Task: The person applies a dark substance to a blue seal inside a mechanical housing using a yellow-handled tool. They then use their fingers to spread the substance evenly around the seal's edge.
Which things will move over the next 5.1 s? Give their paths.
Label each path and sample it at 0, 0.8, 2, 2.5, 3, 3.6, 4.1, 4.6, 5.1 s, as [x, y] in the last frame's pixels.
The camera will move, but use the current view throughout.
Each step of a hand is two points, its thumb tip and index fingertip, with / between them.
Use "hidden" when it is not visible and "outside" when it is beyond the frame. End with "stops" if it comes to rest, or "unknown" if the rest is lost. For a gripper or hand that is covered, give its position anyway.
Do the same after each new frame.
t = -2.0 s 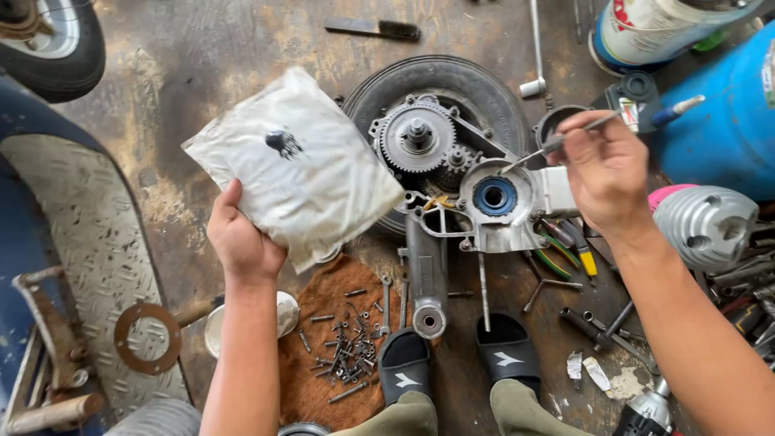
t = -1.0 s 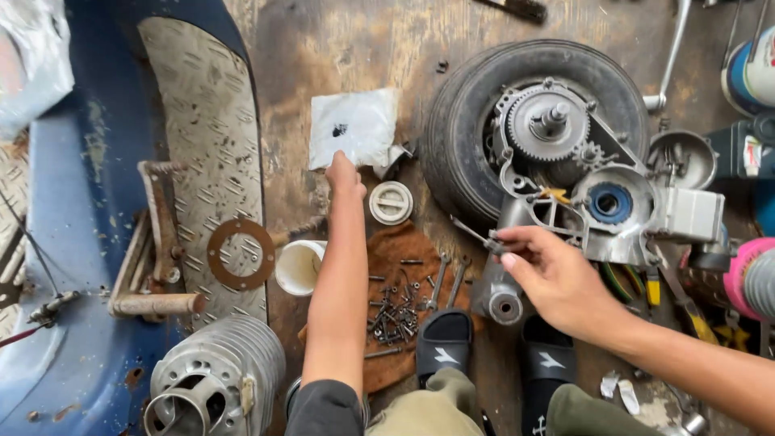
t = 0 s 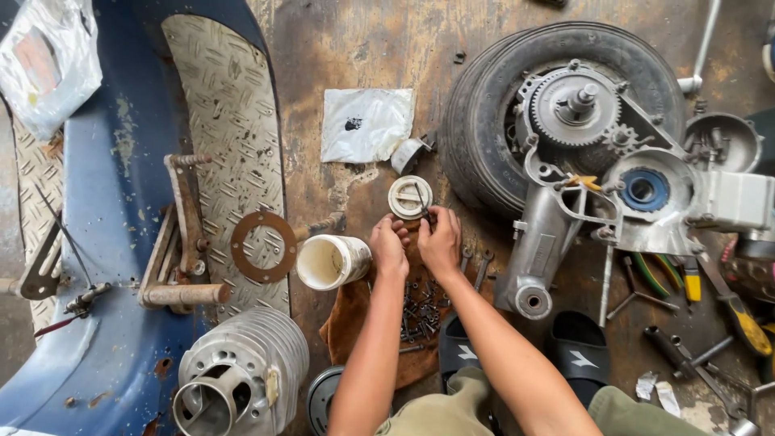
small thin metal screwdriver: [425, 208] [399, 212] stops
yellow utility knife: [691, 277] [691, 277] [673, 281] outside [773, 182] [730, 174] [729, 179] [727, 182] [723, 187]
left hand: [387, 219]/[390, 215] [385, 192]/[386, 188] [637, 349]/[636, 343] [684, 249]/[680, 249] [576, 125]/[590, 116] [572, 125]/[589, 116] [593, 138]/[608, 128] stops
right hand: [421, 222]/[427, 210] [420, 237]/[421, 217] [663, 317]/[684, 303] outside [715, 184]/[717, 170] [701, 194]/[715, 176] [696, 197]/[705, 181] [692, 201]/[701, 185] [687, 208]/[692, 192]

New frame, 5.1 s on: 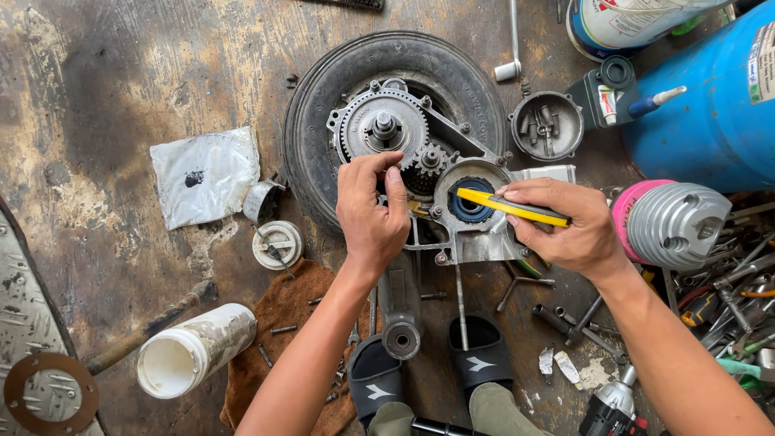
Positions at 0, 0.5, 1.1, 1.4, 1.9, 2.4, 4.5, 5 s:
yellow utility knife: [512, 206] [511, 209] [512, 211] [513, 212] [516, 205] [514, 195] [503, 191] [505, 190]
right hand: [507, 214]/[506, 198] [509, 220]/[504, 204] [511, 223]/[506, 207] [515, 222]/[509, 206] [531, 223]/[515, 201] [539, 210]/[511, 188] [535, 188]/[511, 178] [539, 185]/[512, 176]

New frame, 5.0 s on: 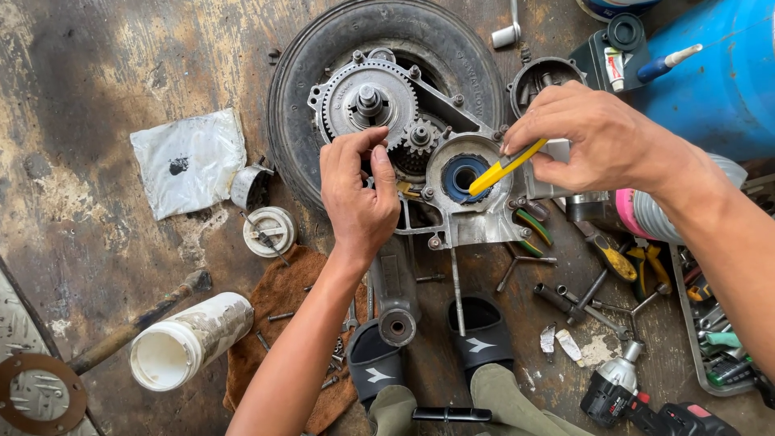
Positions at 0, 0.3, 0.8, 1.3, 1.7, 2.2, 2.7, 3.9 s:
yellow utility knife: [506, 166] [507, 167] [510, 166] [512, 165] [516, 161] [551, 134] [540, 151] [359, 283]
left hand: [380, 151]/[384, 133] [379, 152]/[383, 133] [379, 152]/[383, 133] [379, 151]/[383, 132] [380, 151]/[384, 132] [379, 151]/[383, 132] [402, 168]/[409, 141] [244, 203]/[265, 189]
right hand: [543, 160]/[513, 151] [542, 159]/[516, 149] [546, 158]/[518, 150] [549, 154]/[519, 146] [551, 150]/[522, 143] [581, 136]/[556, 116] [561, 175]/[550, 142] [378, 322]/[370, 275]

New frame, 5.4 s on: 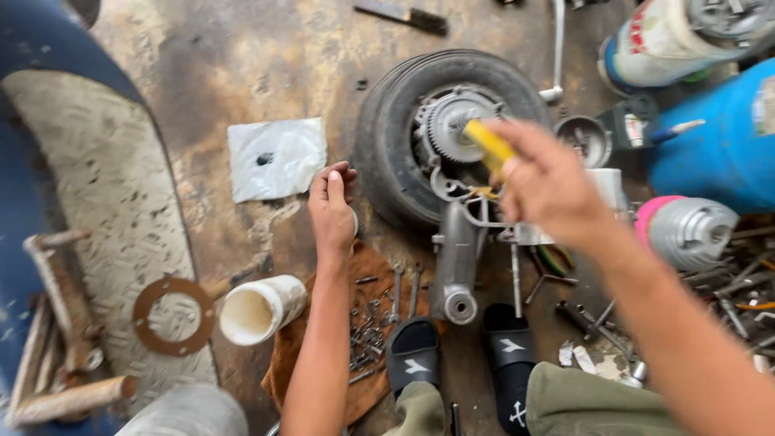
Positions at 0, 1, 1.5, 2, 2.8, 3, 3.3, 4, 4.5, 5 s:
yellow utility knife: [490, 144] [564, 189] [578, 191] [570, 198] [604, 248] [607, 248] [571, 247] [551, 245] [547, 245] [545, 242]
left hand: [336, 178]/[350, 168] [456, 198]/[457, 176] [455, 201]/[456, 176] [457, 190]/[456, 167] [506, 138]/[505, 112] [509, 139]/[509, 123] [493, 136]/[501, 118] stops
right hand: [503, 170]/[484, 132] [566, 197]/[557, 184] [574, 194]/[569, 181] [568, 207]/[562, 185] [596, 265]/[625, 247] [605, 253]/[634, 253] [563, 240]/[584, 227] [540, 232]/[560, 215] stops

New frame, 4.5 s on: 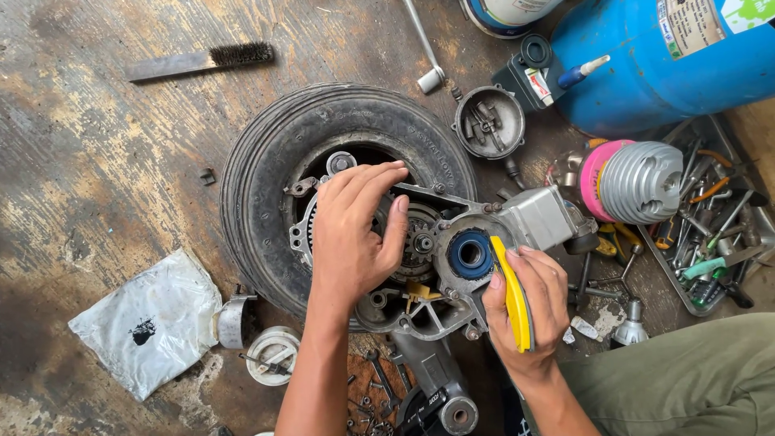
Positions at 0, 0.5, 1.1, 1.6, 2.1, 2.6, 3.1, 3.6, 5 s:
yellow utility knife: [512, 292] [509, 290] [504, 288] [496, 292] [489, 296] [485, 304] [488, 312] [514, 304] [554, 295]
right hand: [496, 273]/[510, 253] [493, 272]/[507, 251] [487, 272]/[501, 251] [478, 282]/[491, 255] [473, 290]/[481, 263] [472, 296]/[473, 273] [469, 310]/[470, 287] [489, 297]/[498, 273] [534, 290]/[545, 267]

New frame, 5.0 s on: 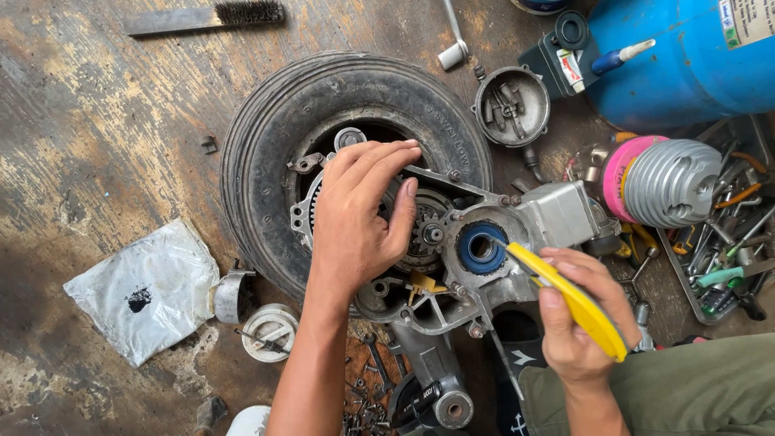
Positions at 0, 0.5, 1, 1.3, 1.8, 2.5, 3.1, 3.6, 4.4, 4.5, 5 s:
yellow utility knife: [566, 299] [609, 266] [579, 204] [549, 203] [512, 217] [522, 225] [522, 226] [519, 232] [554, 320] [547, 322] [441, 272]
left hand: [411, 186]/[415, 154] [409, 189]/[414, 157] [385, 207]/[385, 178] [418, 293]/[354, 258] [448, 307]/[379, 273] [394, 276]/[354, 237] [395, 274]/[358, 233] [395, 272]/[358, 233] [586, 385]/[562, 322] [554, 346]/[556, 316] [436, 288]/[430, 258]
right hand: [545, 292]/[560, 270] [584, 283]/[573, 255] [572, 239]/[558, 209] [559, 223]/[544, 195] [547, 206]/[519, 210] [555, 225]/[545, 215] [553, 229]/[545, 219] [551, 235]/[541, 224] [562, 305]/[536, 289] [562, 303]/[527, 287] [594, 180]/[582, 156]

